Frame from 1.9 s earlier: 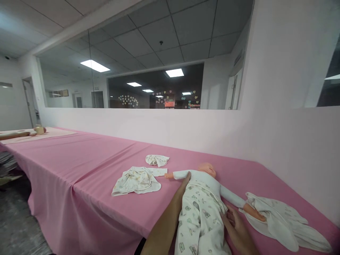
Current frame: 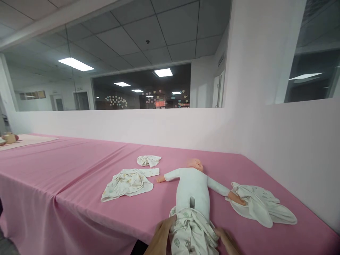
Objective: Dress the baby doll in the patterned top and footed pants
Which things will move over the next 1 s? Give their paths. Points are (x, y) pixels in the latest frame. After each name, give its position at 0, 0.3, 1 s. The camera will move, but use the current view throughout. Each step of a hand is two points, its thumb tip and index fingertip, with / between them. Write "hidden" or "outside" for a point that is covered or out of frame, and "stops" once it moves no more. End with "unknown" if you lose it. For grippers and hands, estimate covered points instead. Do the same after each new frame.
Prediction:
baby doll with white cloth body: (193, 188) (193, 187) (195, 181)
left hand: outside/(174, 215) outside/(178, 220) (184, 246)/(180, 213)

